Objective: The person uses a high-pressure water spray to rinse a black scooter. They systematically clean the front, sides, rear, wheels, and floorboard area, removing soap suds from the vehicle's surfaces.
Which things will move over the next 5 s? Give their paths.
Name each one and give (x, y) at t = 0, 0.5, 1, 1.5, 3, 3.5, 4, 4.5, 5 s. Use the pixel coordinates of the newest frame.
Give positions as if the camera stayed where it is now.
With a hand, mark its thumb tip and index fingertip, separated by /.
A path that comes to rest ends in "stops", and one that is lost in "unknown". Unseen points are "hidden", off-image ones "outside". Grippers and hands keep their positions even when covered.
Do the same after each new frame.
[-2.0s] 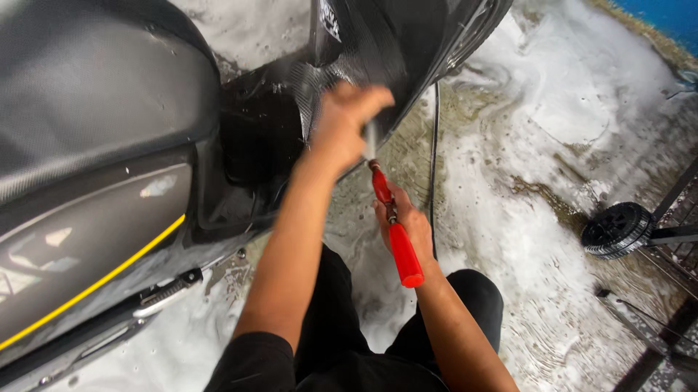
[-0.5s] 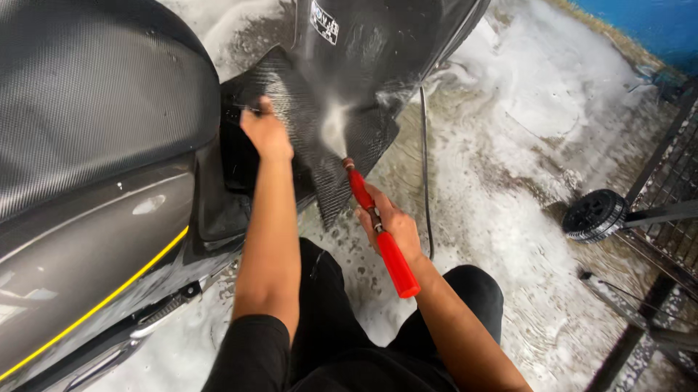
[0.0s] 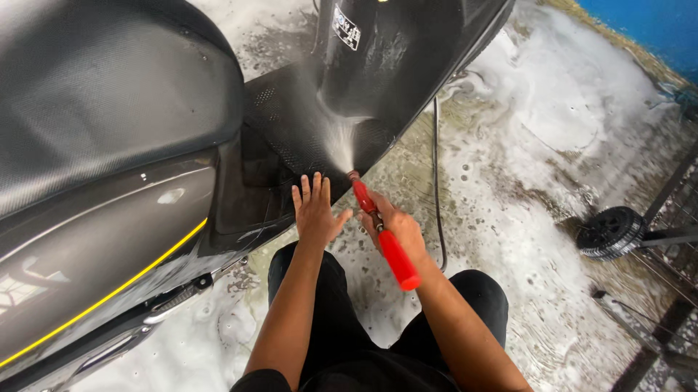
red pressure spray gun with black hose: (381, 226) (372, 234) (374, 232) (373, 225) (590, 163) (559, 120) (541, 107) (503, 122) (555, 85)
black rubber floor mat: (311, 131) (307, 141) (303, 137) (295, 138) (360, 141) stops
left hand: (342, 209)/(325, 176) (328, 198)/(322, 179) (306, 198)/(309, 179) (311, 208)/(303, 183) (495, 118)/(497, 119) (469, 72)/(442, 63) (469, 74)/(440, 68) (445, 105)/(431, 97) (441, 79)/(428, 79)
right hand: (360, 216)/(367, 191) (353, 216)/(361, 189) (355, 218)/(364, 191) (356, 213)/(361, 189) (582, 127)/(597, 109) (551, 86)/(557, 69) (535, 83)/(533, 68) (500, 99)/(491, 98) (557, 63)/(530, 63)

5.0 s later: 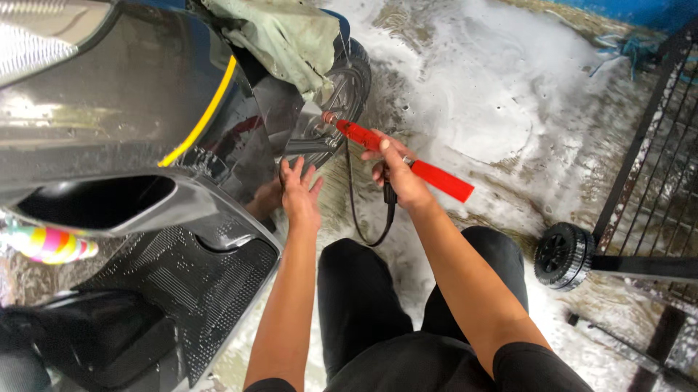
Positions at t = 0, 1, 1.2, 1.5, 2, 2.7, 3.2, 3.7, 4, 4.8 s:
red pressure spray gun with black hose: (399, 157) (377, 122) (367, 121) (353, 131) (342, 130) (370, 109) (358, 110) (340, 120) (360, 111) (418, 95)
left hand: (288, 170)/(286, 161) (261, 187)/(278, 170) (261, 189)/(273, 183) (267, 193)/(253, 194) (234, 182)/(221, 191) (252, 204)/(237, 205) (252, 186)/(248, 176) (247, 184)/(241, 181) (263, 173)/(253, 171) (259, 156)/(264, 148)
right hand: (385, 140)/(371, 131) (388, 109)/(365, 115) (377, 107)/(357, 120) (354, 112)/(337, 142) (345, 116)/(324, 142) (380, 95)/(363, 105) (364, 95)/(344, 105) (330, 107)/(309, 131) (343, 100)/(323, 112) (396, 87)/(393, 94)

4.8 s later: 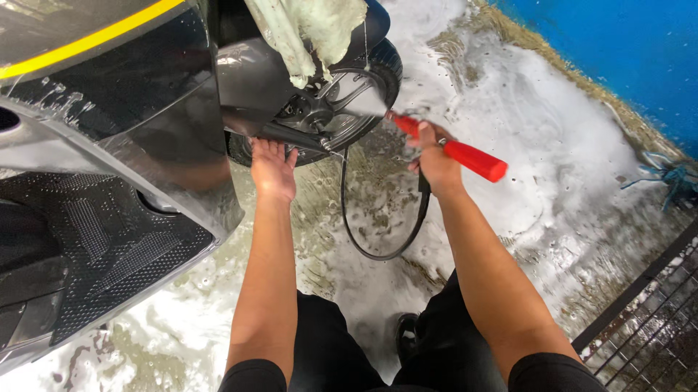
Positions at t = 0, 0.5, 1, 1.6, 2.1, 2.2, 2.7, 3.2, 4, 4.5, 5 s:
red pressure spray gun with black hose: (441, 140) (409, 147) (345, 179) (358, 187) (468, 159) (489, 166) (490, 163) (489, 138) (401, 182) (445, 174) (407, 181)
left hand: (252, 140)/(263, 130) (249, 146)/(250, 137) (252, 187)/(253, 196) (299, 201)/(304, 200) (315, 207)/(316, 205) (323, 201)/(323, 199) (348, 191)/(345, 185) (334, 186)/(332, 180) (280, 195)/(271, 198) (300, 176)/(298, 174) (303, 194)/(316, 190)
right hand: (420, 124)/(416, 127) (388, 125)/(372, 123) (319, 171)/(305, 165) (337, 179)/(324, 168) (438, 164)/(433, 167) (466, 168)/(464, 178) (473, 150)/(467, 153) (472, 118)/(468, 110) (379, 176)/(357, 154) (437, 164)/(399, 146) (383, 170)/(367, 166)

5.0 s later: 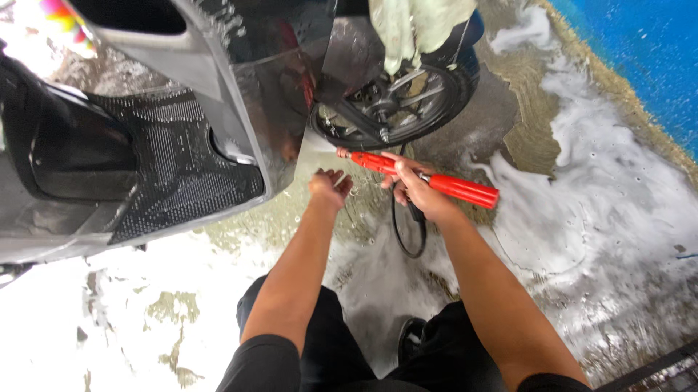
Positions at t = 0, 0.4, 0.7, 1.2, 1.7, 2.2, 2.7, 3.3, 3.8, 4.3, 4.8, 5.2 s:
red pressure spray gun with black hose: (417, 176) (367, 204) (333, 229) (331, 247) (383, 209) (292, 244) (257, 256) (52, 356) (18, 375) outside (34, 264) (73, 251)
left hand: (320, 170)/(333, 170) (316, 198)/(330, 202) (292, 222)/(311, 218) (304, 241)/(318, 252) (303, 219)/(316, 212) (262, 238)/(272, 225) (250, 248)/(256, 246) outside/(32, 372) outside outside outside/(16, 273) (44, 237)/(62, 233)
right hand: (397, 159)/(384, 154) (354, 189)/(342, 194) (315, 223)/(310, 220) (309, 240)/(305, 241) (376, 194)/(360, 202) (279, 231)/(289, 213) (260, 245)/(271, 229) (254, 193)/(262, 198) (254, 196)/(257, 195) (118, 286)/(123, 272) (107, 280)/(117, 275) (116, 279)/(124, 277)

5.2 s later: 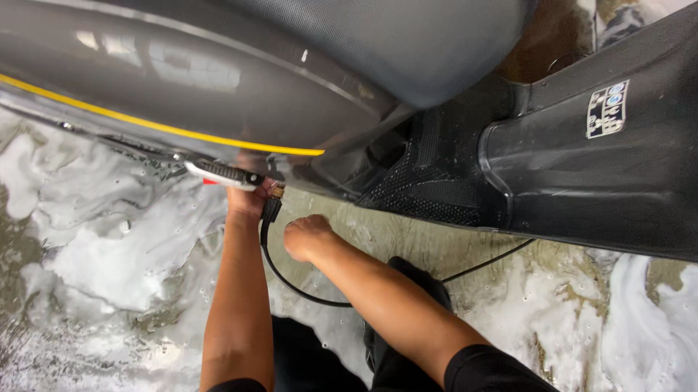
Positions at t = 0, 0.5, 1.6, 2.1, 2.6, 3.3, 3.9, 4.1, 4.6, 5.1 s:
red pressure spray gun with black hose: (256, 183) (276, 175) (266, 159) (257, 162) (264, 156) (255, 154) (262, 155) (254, 158) (257, 171) (257, 171)
left hand: (238, 153)/(255, 159) (262, 151)/(275, 154) (267, 141)/(287, 151) (262, 142)/(279, 153) (268, 137)/(278, 150) (261, 135)/(274, 140) (266, 137)/(273, 145) (266, 140)/(272, 147) (262, 157)/(270, 164) (265, 160)/(275, 166)
right hand: (301, 242)/(299, 239) (315, 223)/(314, 214) (352, 234)/(358, 219) (355, 220)/(366, 203) (349, 204)/(367, 189) (269, 164)/(271, 163) (261, 178)/(271, 169) (260, 181)/(268, 174) (262, 203)/(273, 189) (263, 209)/(275, 187)

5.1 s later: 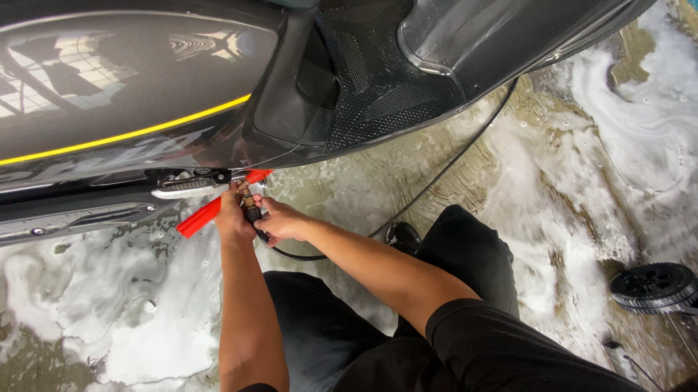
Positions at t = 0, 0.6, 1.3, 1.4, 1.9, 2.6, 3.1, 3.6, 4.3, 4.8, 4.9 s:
red pressure spray gun with black hose: (231, 197) (270, 198) (286, 207) (282, 214) (237, 267) (198, 330) (249, 300) (275, 262) (338, 230) (374, 230) (375, 235)
left hand: (232, 184)/(244, 185) (266, 195)/(271, 195) (287, 201)/(287, 202) (281, 208)/(282, 208) (231, 267)/(236, 264) (203, 333)/(196, 334) (259, 289)/(237, 306) (270, 258)/(275, 257) (320, 256)/(307, 256) (361, 249)/(359, 245) (362, 255)/(362, 250)
right hand: (255, 224)/(255, 203) (275, 243)/(276, 223) (298, 244)/(290, 225) (297, 248)/(295, 226) (265, 208)/(259, 206) (169, 300)/(149, 269) (201, 285)/(172, 265) (279, 228)/(280, 230) (345, 198)/(349, 198) (381, 213)/(387, 214) (386, 214)/(389, 214)

